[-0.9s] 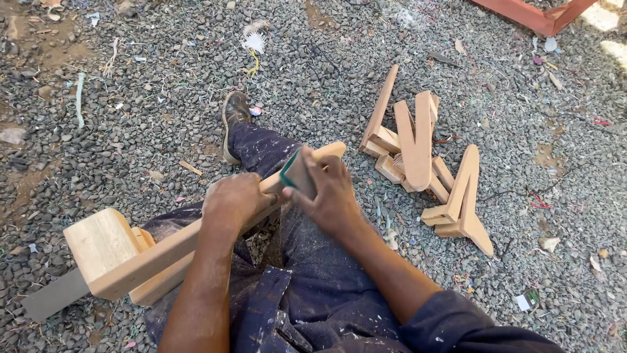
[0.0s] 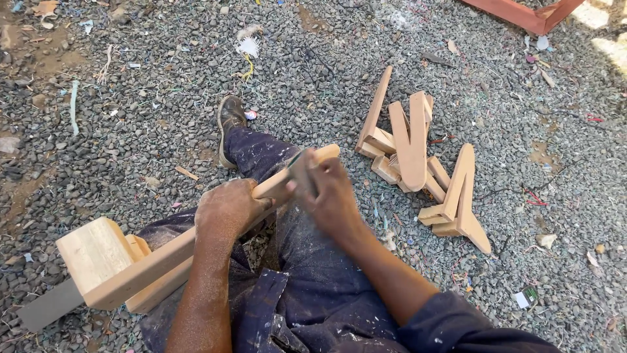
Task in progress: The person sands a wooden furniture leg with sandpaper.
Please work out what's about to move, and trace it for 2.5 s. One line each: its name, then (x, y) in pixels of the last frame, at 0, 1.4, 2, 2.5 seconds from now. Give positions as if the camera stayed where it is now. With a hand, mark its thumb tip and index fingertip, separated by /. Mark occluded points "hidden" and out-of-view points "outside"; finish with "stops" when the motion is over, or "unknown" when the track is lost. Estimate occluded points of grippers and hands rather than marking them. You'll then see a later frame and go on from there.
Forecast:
green-backed folded sandpaper: (302, 173) (319, 160) (321, 162) (273, 185)
left hand: (265, 204)/(253, 205) (250, 156)/(254, 182) (251, 157)/(251, 182) (237, 151)/(248, 178)
right hand: (286, 184)/(306, 151) (301, 170)/(333, 142) (303, 169)/(333, 148) (260, 203)/(285, 167)

